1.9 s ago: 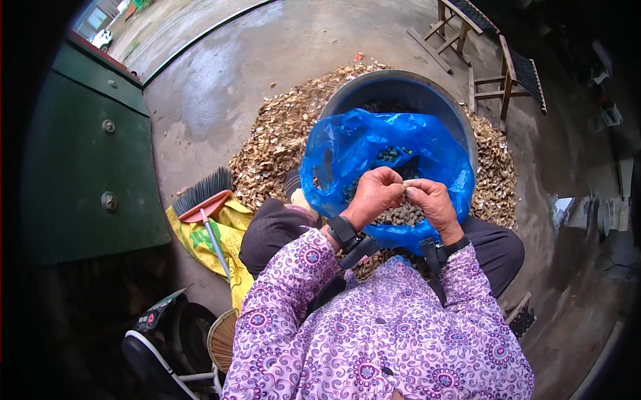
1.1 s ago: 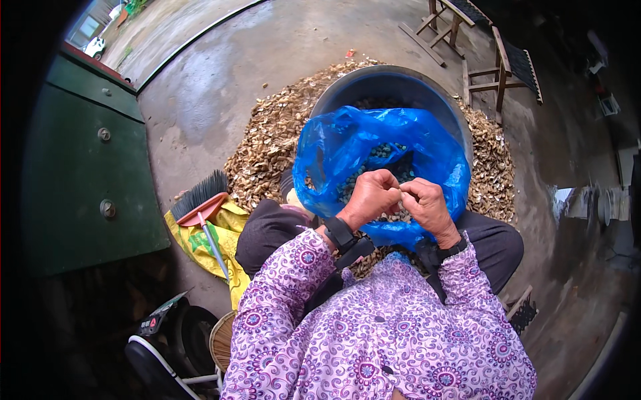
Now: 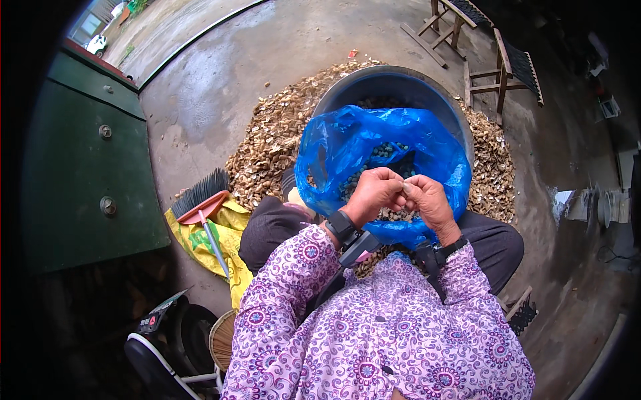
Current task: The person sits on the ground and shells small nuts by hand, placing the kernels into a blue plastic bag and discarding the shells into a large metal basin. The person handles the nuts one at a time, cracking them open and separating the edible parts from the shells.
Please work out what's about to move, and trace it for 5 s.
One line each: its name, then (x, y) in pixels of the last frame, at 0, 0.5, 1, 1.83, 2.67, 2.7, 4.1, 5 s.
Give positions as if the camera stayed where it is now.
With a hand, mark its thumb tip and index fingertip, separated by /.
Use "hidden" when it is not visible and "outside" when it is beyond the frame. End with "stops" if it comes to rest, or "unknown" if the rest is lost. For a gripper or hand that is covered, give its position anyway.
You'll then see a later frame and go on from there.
left hand: (402, 184)/(402, 186) (405, 181)/(404, 179) (402, 184)/(403, 186) (404, 185)/(400, 183) (404, 197)/(402, 192) (403, 197)/(402, 192) (408, 181)/(408, 182) (397, 178)/(398, 182)
right hand: (407, 185)/(402, 185) (422, 181)/(422, 177) (423, 198)/(425, 194) (408, 190)/(403, 183) (407, 196)/(405, 193) (406, 196)/(404, 193) (493, 162)/(484, 157) (423, 202)/(424, 201)

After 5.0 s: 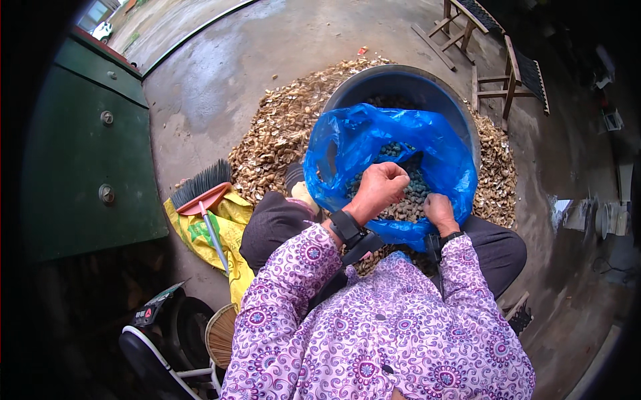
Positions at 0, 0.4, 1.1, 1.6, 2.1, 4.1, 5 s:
left hand: (406, 178)/(407, 182) (399, 185)/(400, 189) (412, 194)/(407, 194) (413, 194)/(410, 191) (414, 201)/(411, 197) (418, 191)/(416, 190) (415, 188)/(414, 191)
right hand: (427, 202)/(428, 202) (409, 189)/(408, 183) (411, 199)/(412, 186) (415, 193)/(411, 189) (416, 202)/(414, 200) (422, 183)/(417, 193) (428, 179)/(421, 189)

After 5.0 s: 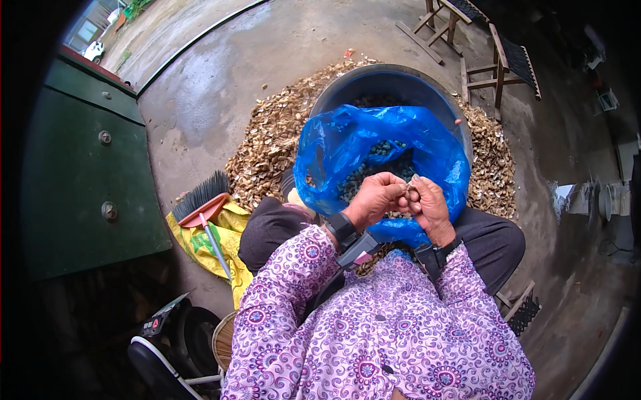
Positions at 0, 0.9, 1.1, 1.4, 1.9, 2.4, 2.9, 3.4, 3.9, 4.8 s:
blue plastic bag: (382, 172) (382, 172) (382, 172) (382, 172) (379, 173) (377, 174) (373, 179) (370, 181) (362, 191) (362, 194)
left hand: (405, 185)/(405, 189) (400, 180)/(397, 182) (401, 181)/(398, 184) (402, 183)/(400, 187) (408, 190)/(404, 194) (413, 192)/(411, 194) (402, 188)/(389, 182) (386, 195)/(383, 199) (364, 192)/(366, 196) (362, 188)/(365, 191)
right hand: (418, 175)/(413, 185) (504, 169)/(487, 162) (448, 173)/(438, 172) (446, 179)/(447, 170) (427, 190)/(421, 171) (419, 197)/(411, 191) (415, 208)/(409, 206) (428, 148)/(433, 143) (415, 147)/(416, 144) (416, 146)/(419, 149)

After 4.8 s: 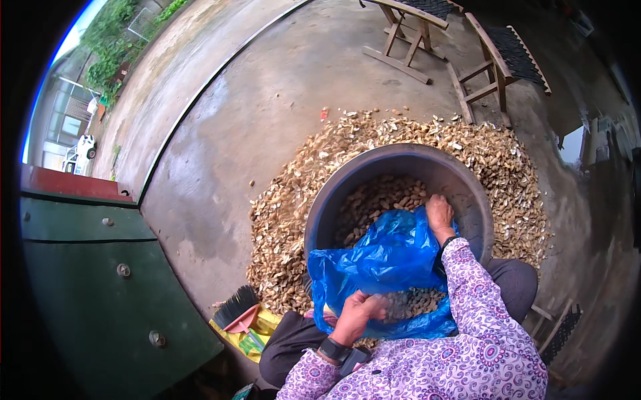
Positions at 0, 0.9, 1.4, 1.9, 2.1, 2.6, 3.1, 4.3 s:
blue plastic bag: (384, 273) (396, 279) (386, 296) (387, 289) (387, 289) (394, 268) (396, 275) (396, 275)
left hand: (379, 296)/(383, 294) (389, 274)/(389, 265) (383, 286)/(386, 276) (400, 288)/(397, 282) (409, 293)/(407, 289) (411, 286)/(409, 283) (413, 288)/(412, 282) (415, 293)/(411, 296)
right hand: (427, 202)/(432, 203) (426, 257)/(425, 245) (393, 273)/(387, 266) (410, 287)/(411, 281) (414, 296)/(413, 291) (441, 252)/(441, 239) (421, 289)/(415, 285) (419, 293)/(414, 290)

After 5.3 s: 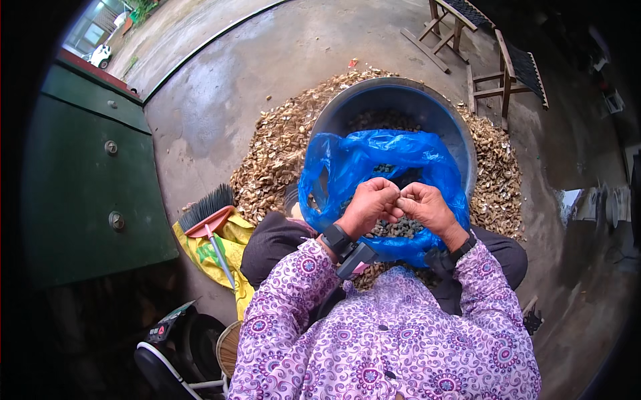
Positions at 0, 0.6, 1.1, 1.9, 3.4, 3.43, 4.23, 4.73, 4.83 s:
left hand: (399, 192)/(398, 193) (381, 173)/(383, 177) (383, 176)/(385, 180) (402, 211)/(405, 202) (403, 210)/(401, 205) (404, 210)/(402, 205) (396, 198)/(395, 199) stops
right hand: (401, 199)/(399, 200) (434, 176)/(425, 175) (410, 222)/(411, 219) (410, 205)/(405, 209) (407, 209)/(404, 208) (408, 209)/(405, 209) (404, 204)/(402, 202) (410, 200)/(405, 201) (409, 200)/(405, 201)

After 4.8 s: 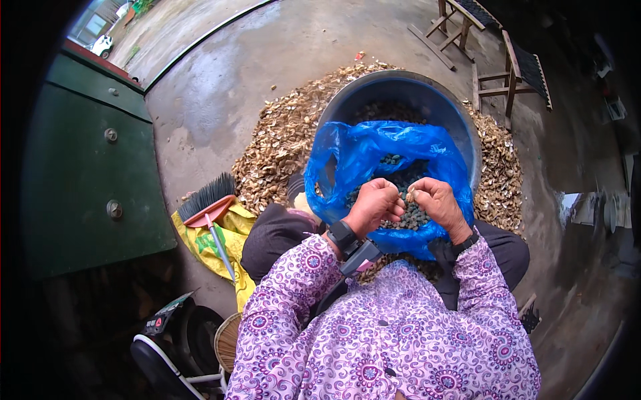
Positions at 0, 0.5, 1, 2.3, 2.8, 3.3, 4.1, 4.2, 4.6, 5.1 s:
small peanut pod: (410, 197) (412, 195) (408, 192) (409, 193) (409, 197) (412, 197) (422, 187) (419, 187) hidden hidden
left hand: (399, 190)/(398, 191) (414, 196)/(409, 191) (413, 202)/(408, 198) (407, 194)/(407, 190) (408, 200)/(408, 196) (409, 201)/(407, 199) (394, 177)/(396, 179) (395, 177)/(396, 177) (425, 189)/(429, 181) (409, 162)/(418, 168)
right hand: (416, 192)/(411, 193) (418, 190)/(412, 190) (409, 190)/(410, 198) (414, 196)/(410, 194) (415, 202)/(411, 199) (413, 201)/(416, 206) (422, 193)/(420, 189) (423, 191)/(421, 191) (434, 172)/(408, 175) (523, 169)/(495, 152)

